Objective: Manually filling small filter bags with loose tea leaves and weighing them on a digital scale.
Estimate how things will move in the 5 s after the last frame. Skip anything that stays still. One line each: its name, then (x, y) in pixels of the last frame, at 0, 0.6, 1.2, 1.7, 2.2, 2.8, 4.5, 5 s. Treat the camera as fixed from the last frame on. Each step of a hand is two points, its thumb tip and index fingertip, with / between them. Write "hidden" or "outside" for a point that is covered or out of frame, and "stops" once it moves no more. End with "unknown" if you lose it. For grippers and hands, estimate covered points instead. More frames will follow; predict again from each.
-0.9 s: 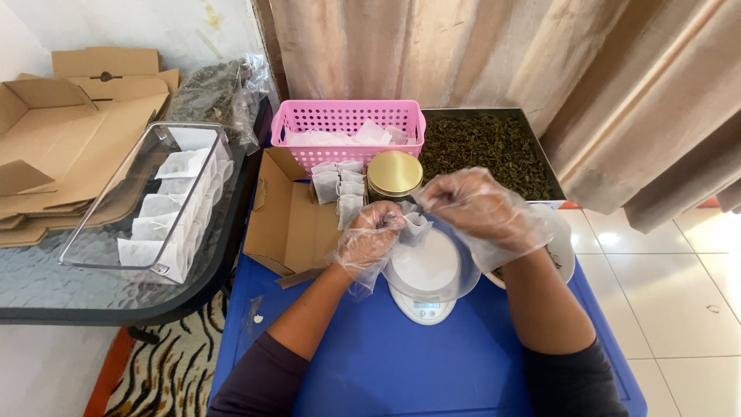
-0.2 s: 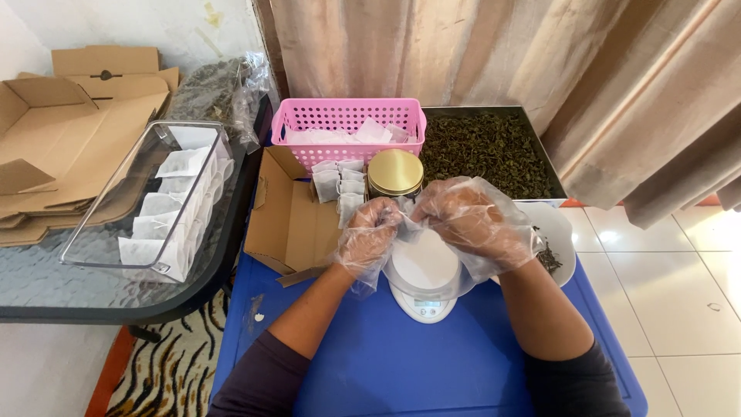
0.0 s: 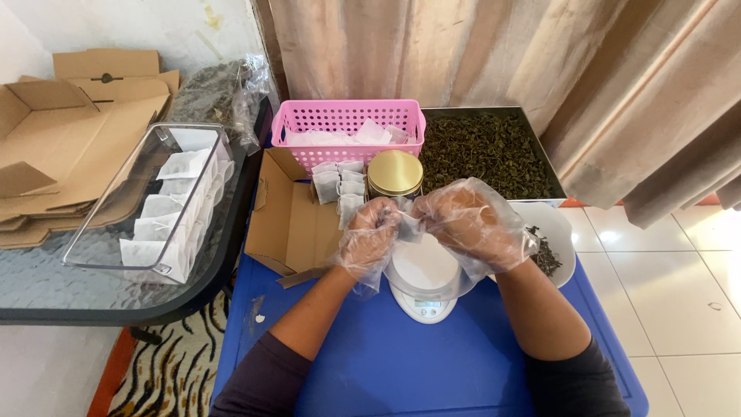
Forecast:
small white filter tea bag: (409, 226) (409, 224) (410, 224) (409, 224) (424, 249) (422, 261) stops
left hand: (395, 212)/(400, 216) (399, 215)/(399, 220) (398, 216)/(398, 219) (398, 215)/(400, 218) (363, 200)/(367, 204) (345, 197)/(350, 198) stops
right hand: (421, 223)/(406, 204) (423, 219)/(404, 196) (426, 211)/(404, 187) (425, 207)/(402, 184) (440, 200)/(420, 180) (512, 202)/(498, 194) (467, 328)/(484, 337) (442, 330)/(461, 349)

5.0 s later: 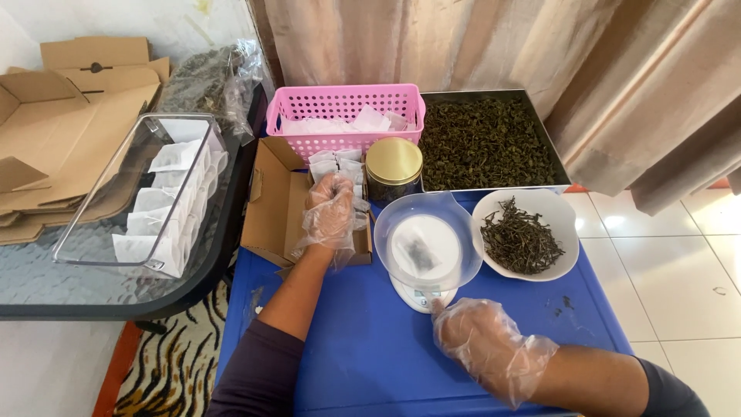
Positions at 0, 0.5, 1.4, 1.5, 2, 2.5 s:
small white filter tea bag: (417, 251) (417, 251) (416, 244) (416, 228) (406, 207) (408, 207)
left hand: (344, 186)/(349, 185) (345, 186)/(349, 182) (361, 189)/(364, 190) (375, 189)/(380, 182) (403, 220)/(401, 205) (396, 215)/(395, 214)
right hand: (440, 320)/(460, 338) (460, 328)/(468, 343) (395, 225)/(399, 219) (407, 219)/(412, 213) (403, 210)/(409, 207) (419, 208)/(415, 207)

